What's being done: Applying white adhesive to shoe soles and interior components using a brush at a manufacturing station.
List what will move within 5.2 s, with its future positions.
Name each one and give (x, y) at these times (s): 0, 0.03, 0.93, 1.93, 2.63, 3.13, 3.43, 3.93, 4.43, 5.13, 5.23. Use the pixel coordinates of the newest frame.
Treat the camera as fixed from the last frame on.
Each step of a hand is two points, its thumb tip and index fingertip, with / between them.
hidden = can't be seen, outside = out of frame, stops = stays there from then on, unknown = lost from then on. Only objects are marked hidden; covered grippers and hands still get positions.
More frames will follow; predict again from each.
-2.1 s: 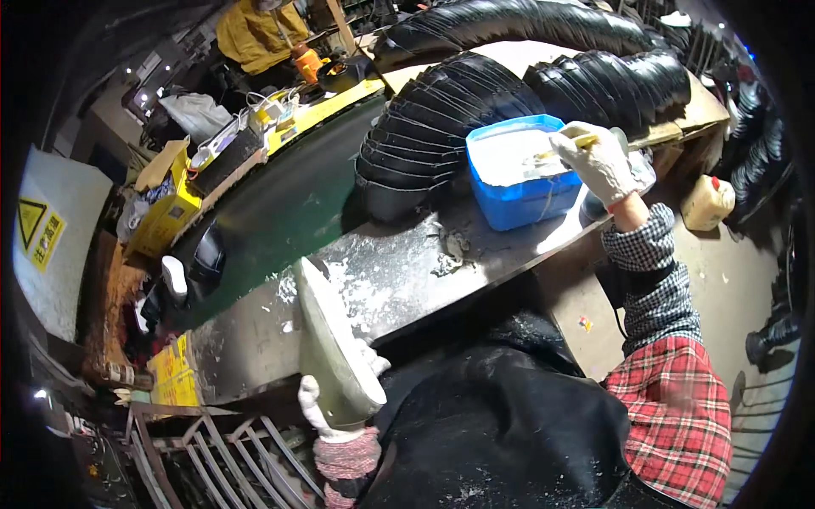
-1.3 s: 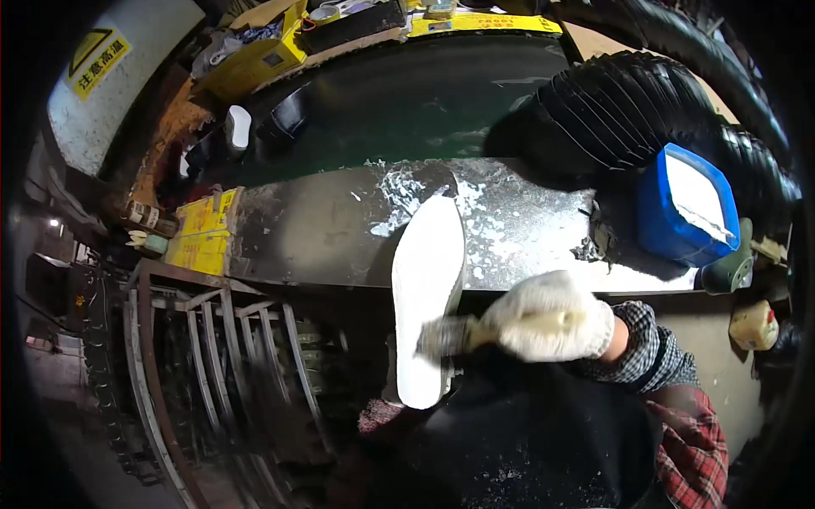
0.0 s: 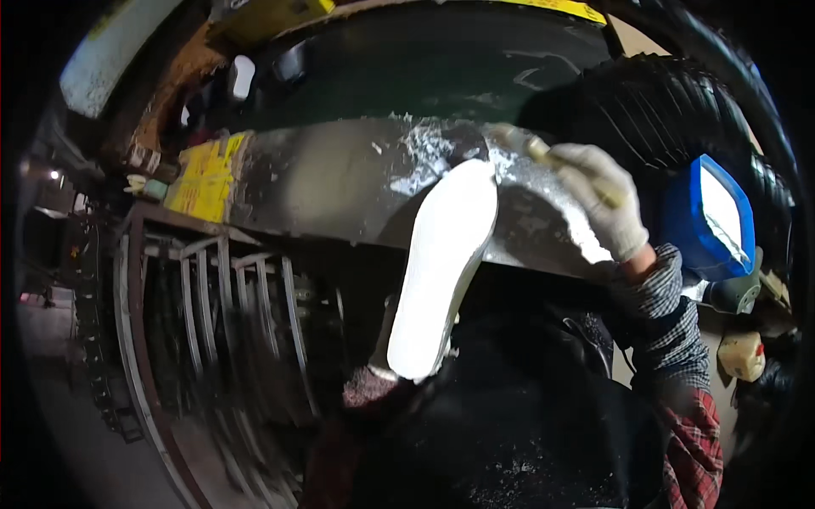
wooden-handled glue brush: (554, 162) (546, 179) (654, 286) (762, 269) (602, 190) (458, 384) (622, 278) (567, 269) (587, 268) (490, 293) (501, 290)
green shoe last with white insole: (442, 267) (440, 268) (324, 44) stops
black leather shoe upper: hidden hidden hidden (332, 224) (417, 206) (454, 169) (443, 185) (404, 198) (323, 72) stops
left hand: (384, 294)/(440, 294) (383, 295)/(440, 297) (416, 98)/(416, 95) (363, 238)/(363, 228) (449, 261)/(457, 240) (435, 218)/(439, 228) (438, 196)/(441, 208) (427, 231)/(425, 203) (368, 121)/(369, 109) (280, 435)/(283, 433) (277, 420)/(286, 422)
right hand: (556, 196)/(549, 174) (548, 196)/(541, 169) (651, 305)/(647, 280) (761, 254)/(762, 255) (615, 193)/(602, 178) (461, 414)/(452, 368) (636, 294)/(634, 279) (572, 300)/(567, 280) (603, 289)/(604, 269) (511, 301)/(510, 279) (526, 300)/(521, 281)

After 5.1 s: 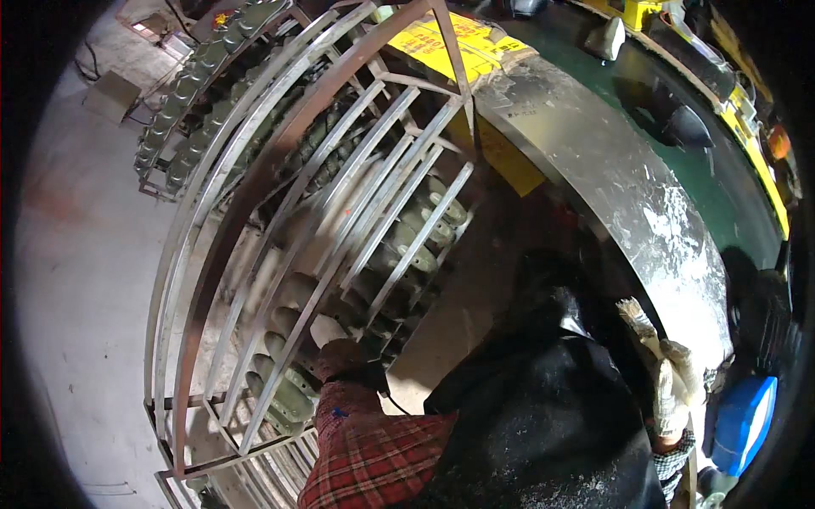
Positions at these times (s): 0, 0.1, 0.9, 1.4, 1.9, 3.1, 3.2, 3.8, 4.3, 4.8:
wooden-handled glue brush: (652, 346) (658, 351) hidden hidden (723, 314) (643, 389) (687, 342) (683, 338) (717, 430) hidden
green shoe last with white insole: hidden hidden (618, 239) (605, 273) (594, 284) (612, 289) (608, 294) (605, 228) (666, 86) (666, 86)
left hand: (322, 297)/(321, 296) (334, 282)/(334, 289) (627, 314)/(676, 277) (604, 273)/(630, 320) (562, 268)/(590, 323) (583, 274)/(616, 304) (573, 270)/(612, 310) (585, 211)/(615, 249) (740, 256)/(733, 240) (774, 244)/(773, 222)

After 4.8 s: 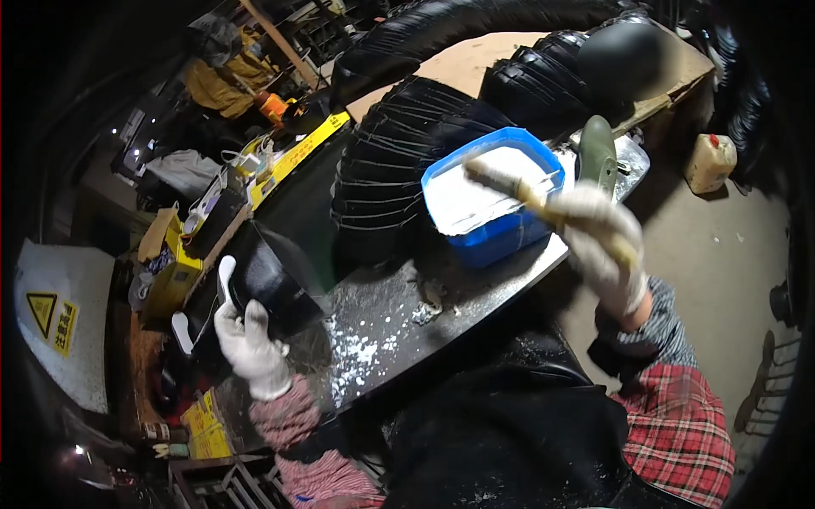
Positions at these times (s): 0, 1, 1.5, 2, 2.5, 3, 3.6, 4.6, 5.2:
wooden-handled glue brush: (541, 207) (400, 267) (358, 318) (373, 409) (346, 318) (403, 413) (412, 357) (346, 424) (523, 165)
black leather shoe upper: (274, 286) (312, 368) (313, 385) (320, 354) (343, 384) (297, 388) (199, 340) stops
green shoe last with white insole: hidden hidden hidden hidden hidden hidden hidden outside (336, 406)
left hand: (253, 298)/(244, 292) (329, 391)/(328, 410) (327, 408)/(328, 401) (314, 387)/(324, 392) (336, 387)/(337, 378) (304, 401)/(298, 383) (284, 414)/(282, 402) outside (315, 426)/(354, 394)
right hand: (556, 236)/(549, 213) (429, 288)/(416, 256) (353, 306)/(349, 301) (378, 415)/(376, 404) (372, 350)/(347, 332) (425, 417)/(404, 398) (415, 358)/(420, 346) (351, 423)/(350, 406) (526, 149)/(531, 150)

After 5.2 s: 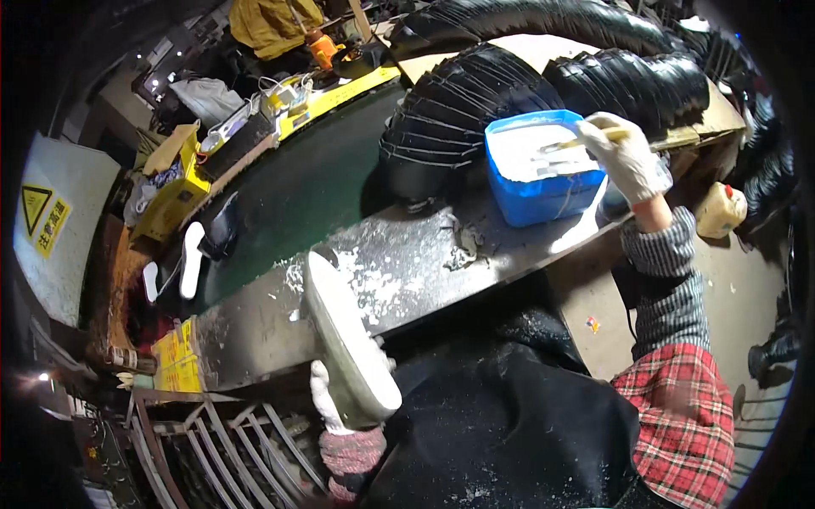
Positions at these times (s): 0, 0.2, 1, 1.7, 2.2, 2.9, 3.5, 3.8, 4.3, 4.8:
wooden-handled glue brush: (579, 141) (589, 160) (336, 242) (381, 367) (361, 284) (487, 256) (606, 180) (584, 187) (561, 163) (625, 150)
green shoe last with white insole: (349, 341) (341, 366) (341, 352) (311, 387) (337, 367) (257, 235) (218, 213) stops
black leather shoe upper: hidden hidden hidden hidden hidden hidden (403, 197) (224, 237) (274, 294) (213, 301)
left hand: (310, 366)/(359, 336) (323, 394)/(376, 384) (336, 384)/(376, 368) (335, 383)/(359, 360) (339, 392)/(367, 375) (259, 288)/(265, 276) (359, 160)/(358, 182) (264, 291)/(250, 291) (262, 281)/(253, 272) (249, 224)/(246, 223)
right hand: (586, 127)/(588, 131) (602, 146)/(599, 149) (329, 253)/(334, 253) (403, 381)/(393, 365) (388, 292)/(367, 281) (507, 277)/(496, 255) (634, 201)/(622, 185) (620, 201)/(608, 181) (590, 174)/(579, 158) (654, 173)/(648, 151)

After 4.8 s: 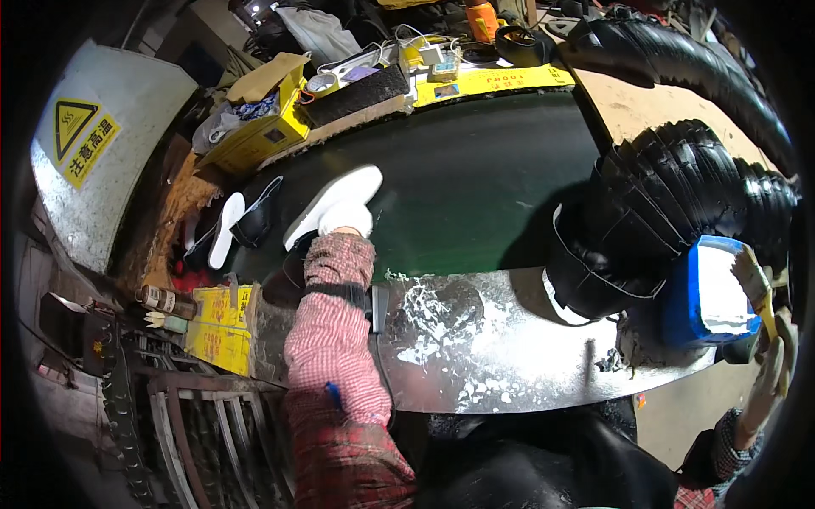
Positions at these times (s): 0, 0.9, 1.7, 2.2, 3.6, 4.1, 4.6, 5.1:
wooden-handled glue brush: (767, 312) (772, 319) (560, 426) (513, 403) (598, 381) (497, 435) (474, 489) (541, 427)
green shoe last with white insole: (331, 204) (247, 248) stops
black leather shoe upper: (287, 282) (436, 340) (458, 378) (459, 380) (308, 235) stops
left hand: (354, 204)/(348, 198) (423, 364)/(426, 323) (468, 416)/(474, 414) (456, 423)/(465, 424) (340, 265)/(356, 255) outside outside outside
right hand: (773, 348)/(779, 325) (778, 329)/(778, 309) (562, 447)/(563, 423) (507, 429)/(504, 378) (614, 392)/(615, 377) (511, 441)/(510, 427) (482, 499)/(479, 480) (561, 428)/(556, 418)

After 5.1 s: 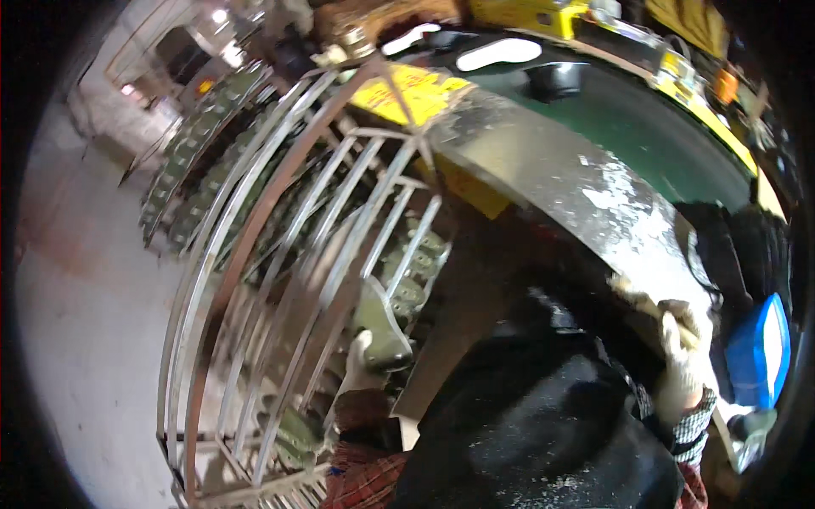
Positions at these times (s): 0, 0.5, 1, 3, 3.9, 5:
wooden-handled glue brush: (653, 310) hidden (706, 308) (634, 280) hidden (761, 331)
green shoe last with white insole: (379, 324) (597, 242) (554, 260) (552, 211) (585, 79) (585, 79)
black leather shoe upper: (713, 261) (713, 261) (713, 261) (713, 261) (734, 209) (605, 225)
left hand: (371, 336)/(391, 330) (596, 263)/(626, 263) (513, 255)/(554, 306) (518, 200)/(559, 232) (717, 207)/(719, 194) (592, 249)/(594, 246)

